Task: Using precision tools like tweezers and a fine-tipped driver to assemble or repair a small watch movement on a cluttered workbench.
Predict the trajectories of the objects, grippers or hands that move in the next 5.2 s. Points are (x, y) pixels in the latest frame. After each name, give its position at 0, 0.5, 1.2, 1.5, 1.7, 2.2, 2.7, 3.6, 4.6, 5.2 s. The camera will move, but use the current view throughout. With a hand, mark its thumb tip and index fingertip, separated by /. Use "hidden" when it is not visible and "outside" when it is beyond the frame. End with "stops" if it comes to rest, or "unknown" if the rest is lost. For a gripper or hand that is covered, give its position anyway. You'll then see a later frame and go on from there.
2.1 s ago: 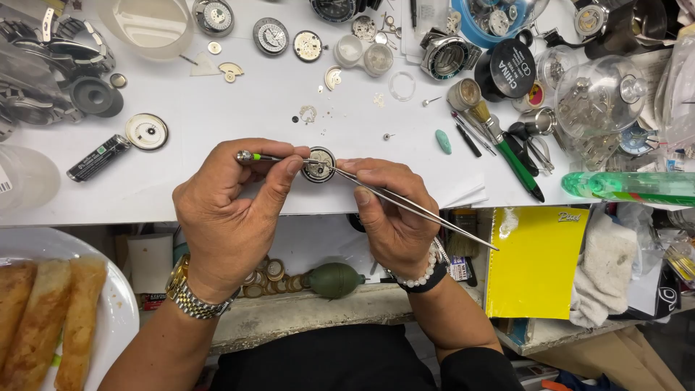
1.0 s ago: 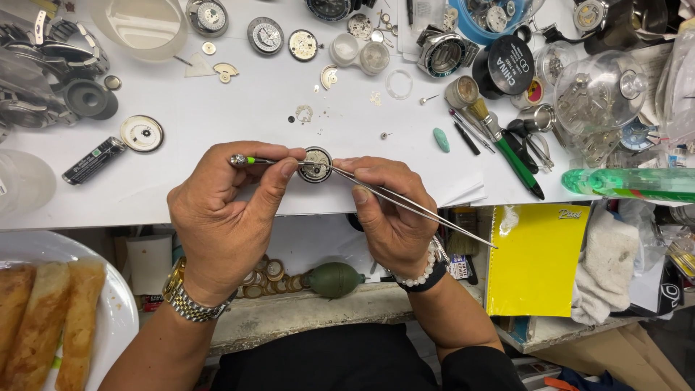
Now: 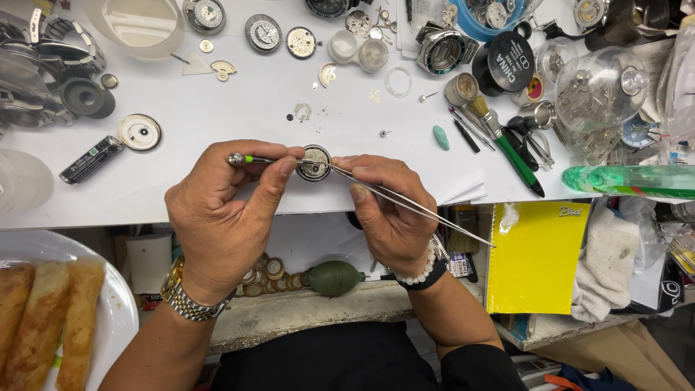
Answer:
small screwdriver with green band: (269, 160) (265, 161) (266, 161) (266, 160) (264, 161) (251, 163) stops

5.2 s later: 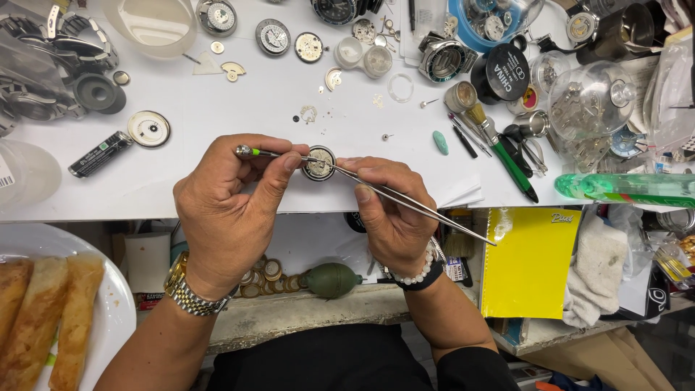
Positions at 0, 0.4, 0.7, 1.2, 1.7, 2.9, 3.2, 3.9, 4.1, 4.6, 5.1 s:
small screwdriver with green band: (276, 155) (268, 154) (247, 175) (355, 245) (451, 169) (447, 161) stops
long metal tweezers: (414, 204) (420, 198) (430, 210) (406, 282) (480, 206) (399, 232) (404, 226) (370, 170) (361, 160) (381, 233) (427, 239)
half-moon metal watch plate: (332, 78) (332, 78) (332, 78) (332, 78) (332, 78) (332, 78) (332, 78) (332, 78) (331, 76) (359, 151) (357, 151)
left hand: (294, 154)/(284, 144) (282, 150)/(275, 144) (267, 170)/(249, 166) (372, 286)/(336, 231) (337, 184)/(301, 117) (338, 192)/(299, 108) (323, 187)/(304, 110) (329, 184)/(288, 114) (330, 186)/(285, 111) (330, 181)/(291, 110) (320, 185)/(297, 102)
right hand: (361, 187)/(364, 173) (370, 181)/(372, 170) (408, 189)/(419, 158) (370, 247)/(370, 234) (464, 176)/(476, 162) (388, 202)/(407, 197) (397, 189)/(399, 184) (357, 151)/(353, 130) (355, 134)/(342, 120) (371, 210)/(369, 199) (406, 223)/(412, 202)

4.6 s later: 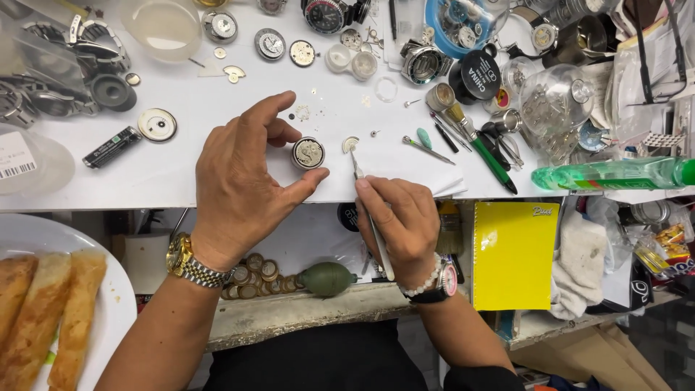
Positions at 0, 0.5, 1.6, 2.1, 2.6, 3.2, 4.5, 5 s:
long metal tweezers: (371, 215) (414, 219) (375, 211) (378, 208) stops
left hand: (323, 169)/(287, 100) (314, 173)/(292, 92) (320, 174)/(277, 90) stops
right hand: (361, 194)/(359, 182) (394, 205)/(398, 186) (341, 195)/(344, 180) stops

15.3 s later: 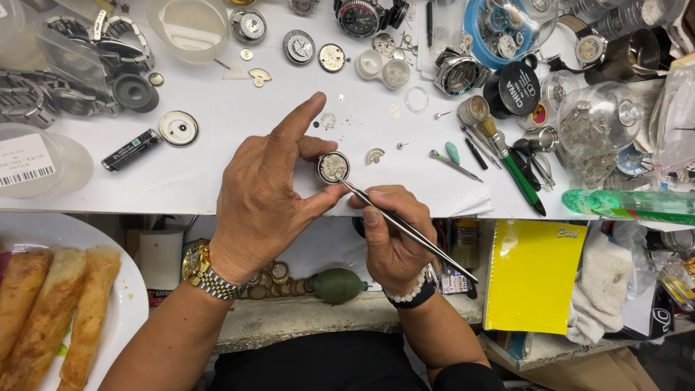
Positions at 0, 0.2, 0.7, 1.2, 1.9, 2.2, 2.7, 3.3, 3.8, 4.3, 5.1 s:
long metal tweezers: (408, 229) (407, 230) (409, 229) (406, 231) (410, 220) (424, 233) (412, 239) stops
right hand: (372, 210)/(374, 199) (370, 211)/(371, 199) (372, 209)/(375, 198) (366, 211)/(370, 197) (383, 206)/(392, 186) (382, 212)/(386, 195) (368, 209)/(374, 198) stops

